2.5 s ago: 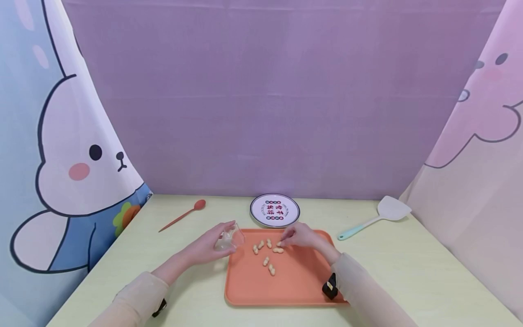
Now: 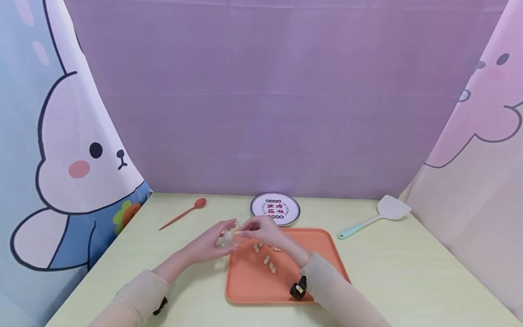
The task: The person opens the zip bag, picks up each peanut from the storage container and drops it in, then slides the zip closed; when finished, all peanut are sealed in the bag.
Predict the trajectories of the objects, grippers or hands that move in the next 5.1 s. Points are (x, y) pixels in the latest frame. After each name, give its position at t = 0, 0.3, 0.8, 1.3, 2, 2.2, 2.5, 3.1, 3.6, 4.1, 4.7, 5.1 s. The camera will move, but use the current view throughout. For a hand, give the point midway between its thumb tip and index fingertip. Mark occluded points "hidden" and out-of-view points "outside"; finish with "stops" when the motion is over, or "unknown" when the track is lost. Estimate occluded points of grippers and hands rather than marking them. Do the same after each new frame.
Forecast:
peanut in shell: (277, 249) (277, 249) (277, 249) (277, 249) (279, 249) (278, 248) (278, 249) (278, 248) (277, 239) (265, 224) (238, 229) (234, 231)
right hand: (237, 234) (237, 234) (250, 230) (269, 234) (277, 249) (276, 248) (275, 248) (278, 249) (277, 241) (263, 225) (240, 230) (235, 232)

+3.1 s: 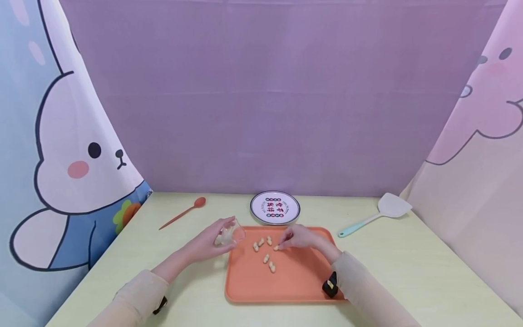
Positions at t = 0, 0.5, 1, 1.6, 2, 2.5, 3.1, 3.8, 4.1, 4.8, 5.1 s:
peanut in shell: (278, 247) (277, 238) (264, 223) (237, 228) (233, 230) hidden hidden hidden hidden hidden hidden
right hand: (278, 248) (276, 240) (262, 224) (239, 229) (234, 231) (242, 227) (261, 230) (267, 239) (268, 243) stops

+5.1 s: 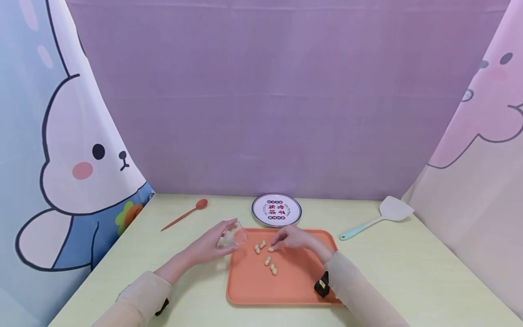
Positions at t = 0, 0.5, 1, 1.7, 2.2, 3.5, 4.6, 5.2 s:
peanut in shell: (271, 249) (272, 247) (273, 235) (249, 230) (238, 237) hidden hidden hidden
right hand: (271, 247) (272, 247) (272, 236) (249, 231) (240, 236) (263, 251) (269, 271) (269, 270)

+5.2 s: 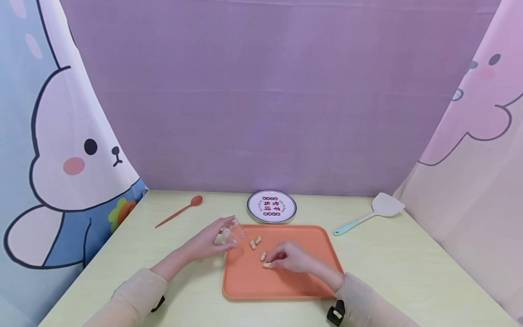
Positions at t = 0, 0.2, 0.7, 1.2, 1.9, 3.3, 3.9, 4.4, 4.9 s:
peanut in shell: (267, 265) (267, 265) (268, 268) (271, 256) (255, 232) hidden hidden hidden hidden
right hand: (265, 265) (265, 265) (266, 269) (269, 259) (253, 235) (247, 223) (253, 228) (255, 239) (261, 240)

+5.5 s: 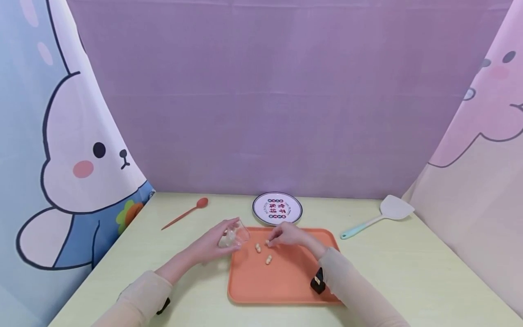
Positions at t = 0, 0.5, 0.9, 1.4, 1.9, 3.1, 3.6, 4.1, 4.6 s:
peanut in shell: (268, 243) (270, 237) (269, 233) (253, 229) (241, 231) hidden hidden hidden hidden
right hand: (266, 244) (268, 240) (265, 233) (252, 228) (241, 232) (264, 247) (265, 259) (267, 262) (266, 267)

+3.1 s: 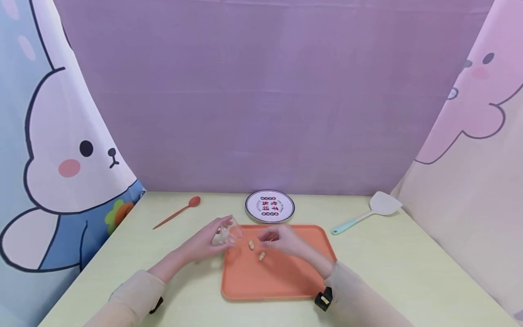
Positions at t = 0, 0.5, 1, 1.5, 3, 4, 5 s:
peanut in shell: (262, 256) (262, 257) (261, 258) (260, 262) (257, 232) (231, 230) hidden
right hand: (257, 244) (258, 257) (260, 259) (259, 264) (255, 234) (231, 230) (246, 227)

